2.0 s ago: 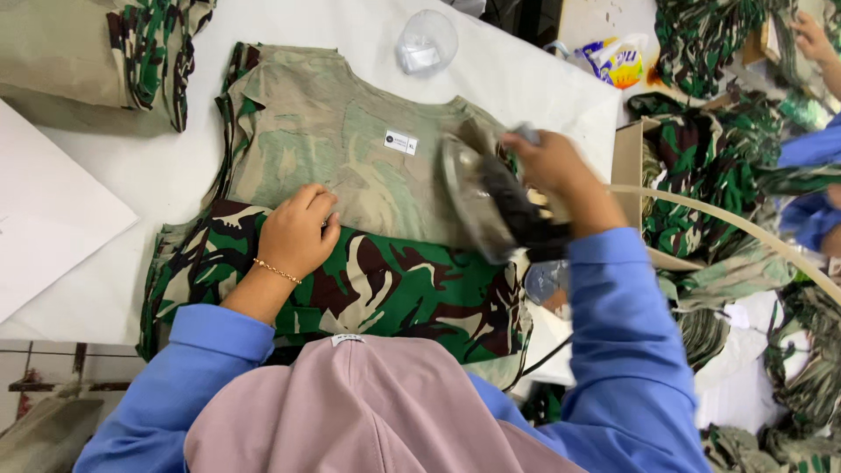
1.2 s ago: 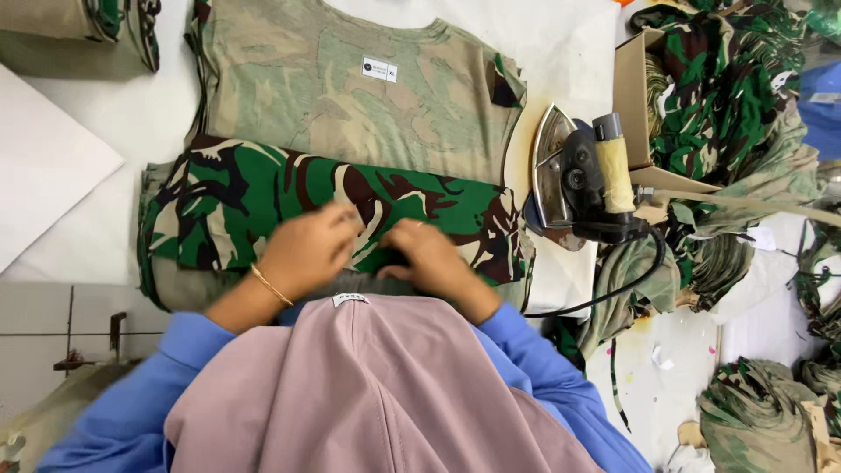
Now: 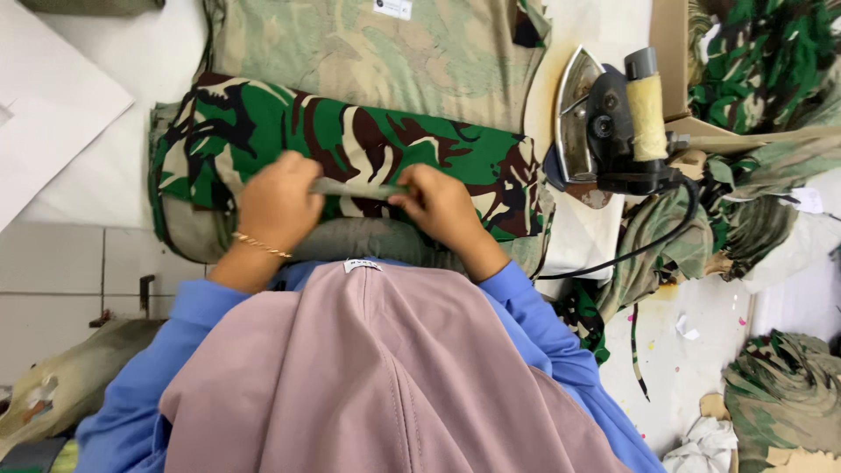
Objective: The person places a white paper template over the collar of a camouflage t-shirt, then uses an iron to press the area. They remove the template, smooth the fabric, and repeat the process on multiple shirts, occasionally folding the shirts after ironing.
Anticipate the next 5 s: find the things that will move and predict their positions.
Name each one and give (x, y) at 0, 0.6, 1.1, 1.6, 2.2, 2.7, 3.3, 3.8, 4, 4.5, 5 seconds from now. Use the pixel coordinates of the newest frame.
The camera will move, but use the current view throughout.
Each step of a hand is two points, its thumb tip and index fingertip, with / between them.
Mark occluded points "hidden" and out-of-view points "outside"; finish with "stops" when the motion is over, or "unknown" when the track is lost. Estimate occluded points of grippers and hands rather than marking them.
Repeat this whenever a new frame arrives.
camouflage t-shirt panel: (352, 155) (369, 66) (365, 43) (366, 30) (375, 35) (363, 21) stops
stack of white labels: hidden hidden hidden hidden hidden hidden hidden (335, 81) (353, 118) (347, 147) hidden
white printed size label: hidden hidden hidden hidden hidden hidden hidden hidden hidden (395, 110) (417, 47)
left hand: (306, 195)/(306, 187) outside outside outside outside outside (357, 11)/outside (336, 23)/(363, 22) (340, 61)/(373, 52) (356, 94)/(376, 102) (378, 84)/(380, 75)
right hand: (398, 198)/(405, 187) (516, 36)/(518, 26) outside outside outside (386, 14)/outside (430, 26)/outside (384, 50)/(383, 25) (346, 130)/(348, 93) (422, 105)/(414, 115) (426, 43)/(412, 21)

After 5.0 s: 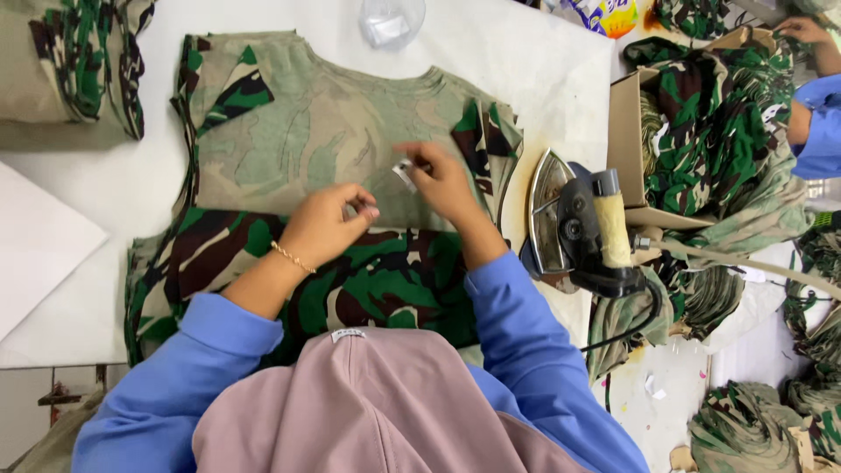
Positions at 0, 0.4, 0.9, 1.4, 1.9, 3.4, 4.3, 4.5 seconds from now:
steam iron: (585, 226) (585, 226) (585, 226) (585, 226) (585, 226) (564, 239) (452, 165) (568, 196)
white printed size label: (406, 175) (377, 126) stops
left hand: (370, 215)/(371, 204) (358, 138)/(351, 108) (360, 141)/(359, 113) (359, 142)/(359, 115) (359, 141)/(360, 114) (285, 276)/(284, 264) stops
right hand: (414, 169)/(401, 150) (382, 132)/(385, 104) (388, 140)/(392, 116) (389, 141)/(392, 117) (389, 139)/(392, 115) (566, 205)/(594, 202) (440, 102)/(468, 99) (558, 136)/(573, 143)

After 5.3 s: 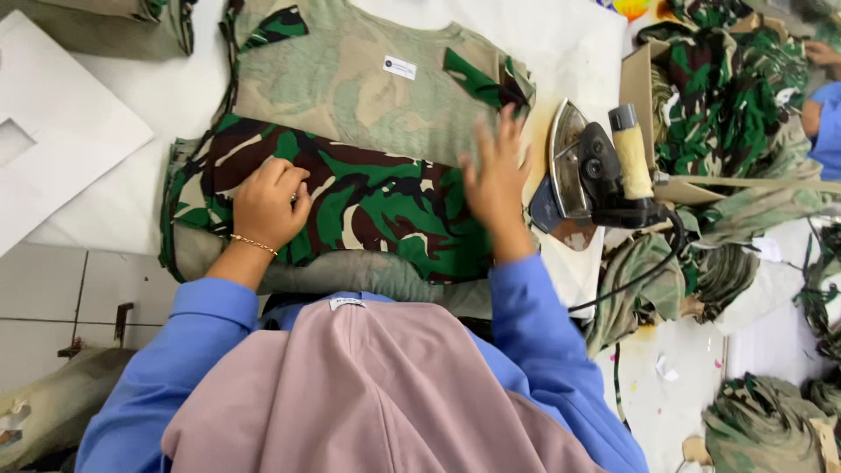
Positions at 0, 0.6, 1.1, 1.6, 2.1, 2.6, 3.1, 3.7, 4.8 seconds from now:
camouflage t-shirt panel: (355, 200) (350, 179) (352, 180) (386, 138) (383, 124) (387, 103) (388, 106) (389, 102) (377, 90)
left hand: (302, 183)/(305, 172) (373, 227)/(379, 217) (373, 241)/(368, 224) (298, 116)/(297, 101) (314, 84)/(303, 69) (300, 9)/(307, 11) (378, 51)/(376, 45) (382, 22)/(370, 15) (373, 62)/(377, 51)
right hand: (464, 154)/(483, 113) (405, 235)/(414, 235) (432, 250)/(430, 234) (515, 132)/(502, 118) (482, 92)/(481, 89) (490, 59)/(494, 60) (416, 63)/(423, 51) (425, 37)/(431, 34) (387, 91)/(385, 52)

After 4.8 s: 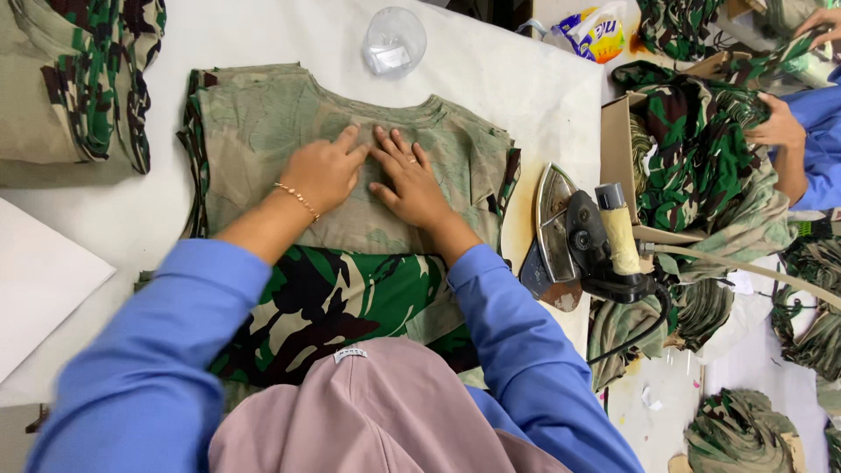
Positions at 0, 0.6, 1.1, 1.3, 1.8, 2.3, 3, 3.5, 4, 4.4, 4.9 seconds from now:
stack of white labels: hidden hidden hidden (342, 321) (365, 355) (379, 363) (377, 368) (375, 350) (362, 336) hidden hidden
white printed size label: hidden hidden hidden hidden hidden hidden hidden hidden (409, 374) (397, 339) (379, 299)
left hand: (352, 166)/(355, 152) (356, 161)/(365, 134) (241, 132)/(247, 118) (340, 271)/(358, 261) (354, 312)/(385, 280) (386, 322)/(405, 285) (382, 335)/(404, 286) (380, 317)/(387, 277) (357, 291)/(372, 287) (395, 311)/(388, 313) (375, 289)/(365, 292)
right hand: (369, 191)/(364, 152) (407, 166)/(418, 125) (449, 260)/(452, 231) (408, 321)/(408, 310) (365, 378)/(374, 342) (370, 385)/(391, 354) (375, 390)/(385, 355) (372, 386)/(377, 352) (391, 363)/(416, 353) (401, 344)/(421, 335) (392, 281)/(396, 273)

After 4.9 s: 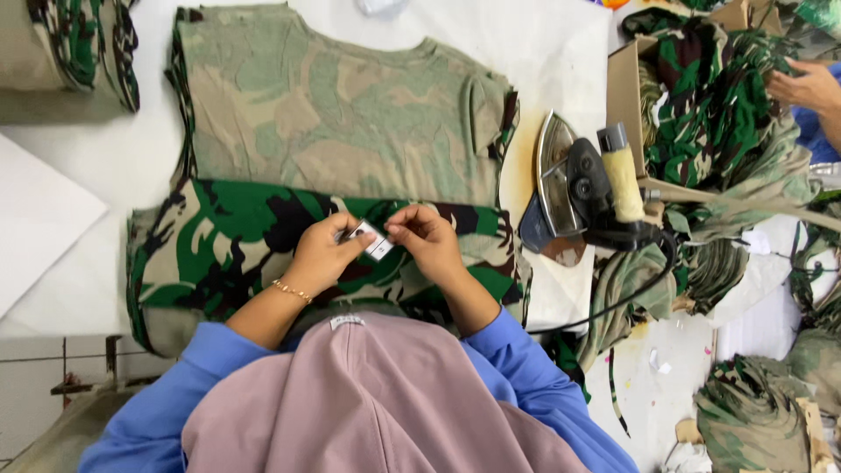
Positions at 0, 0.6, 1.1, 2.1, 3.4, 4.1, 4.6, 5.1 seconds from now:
steam iron: (594, 184) (594, 184) (594, 184) (594, 184) (594, 184) (514, 164) (383, 97) (572, 170)
stack of white labels: hidden hidden hidden hidden (296, 254) (299, 300) (299, 301) (264, 302)
white printed size label: (372, 240) (373, 100) stops
left hand: (369, 234)/(359, 238) (358, 103)/(348, 80) (360, 113)/(353, 82) (353, 115)/(353, 87) (286, 201)/(300, 188) (294, 305)/(325, 259) (301, 299)/(313, 279) (275, 300)/(283, 269)
right hand: (386, 227)/(390, 218) (377, 98)/(383, 87) (371, 110)/(383, 87) (376, 110)/(383, 88) (441, 194)/(461, 175) (514, 122)/(536, 116) (342, 51)/(382, 46) (551, 128)/(573, 135)

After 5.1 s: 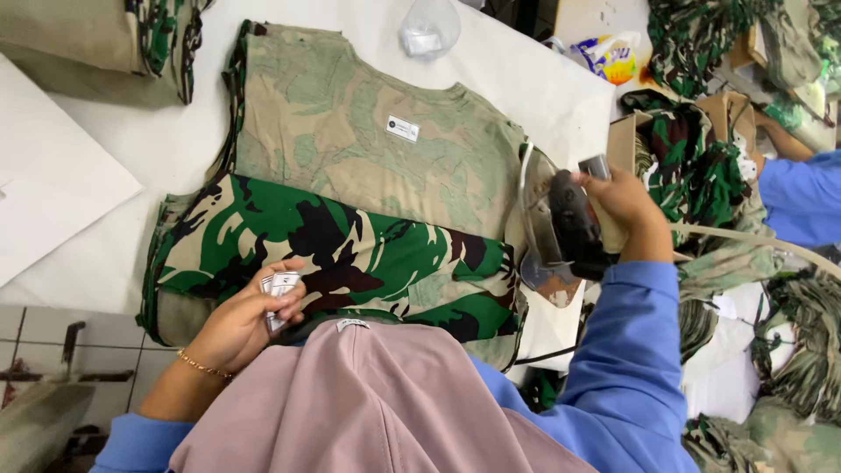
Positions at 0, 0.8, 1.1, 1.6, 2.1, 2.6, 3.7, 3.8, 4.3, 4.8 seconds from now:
steam iron: (574, 217) (585, 236) stops
camouflage t-shirt panel: (342, 260) (342, 244) (350, 237) (372, 180) (380, 159) (384, 162) (372, 153) (369, 154) (366, 157) (390, 164)
stack of white labels: (279, 298) (365, 299) (331, 277) (310, 129) (332, 65) (384, 103) (331, 66) (323, 70) (312, 45) (379, 128)
left hand: (290, 298)/(301, 270) (370, 312)/(365, 292) (324, 286)/(321, 281) (312, 132)/(298, 133) (323, 70)/(325, 66) (379, 107)/(380, 99) (342, 86)/(323, 68) (320, 83)/(310, 72) (309, 55)/(306, 50) (379, 125)/(387, 107)
right hand: (563, 177)/(579, 186) (425, 317)/(419, 292) (475, 304)/(474, 285) (476, 169)/(479, 162) (482, 124)/(487, 125) (424, 127)/(430, 118) (419, 126)/(417, 101) (394, 143)/(402, 108) (395, 149)/(397, 114) (479, 123)/(486, 123)

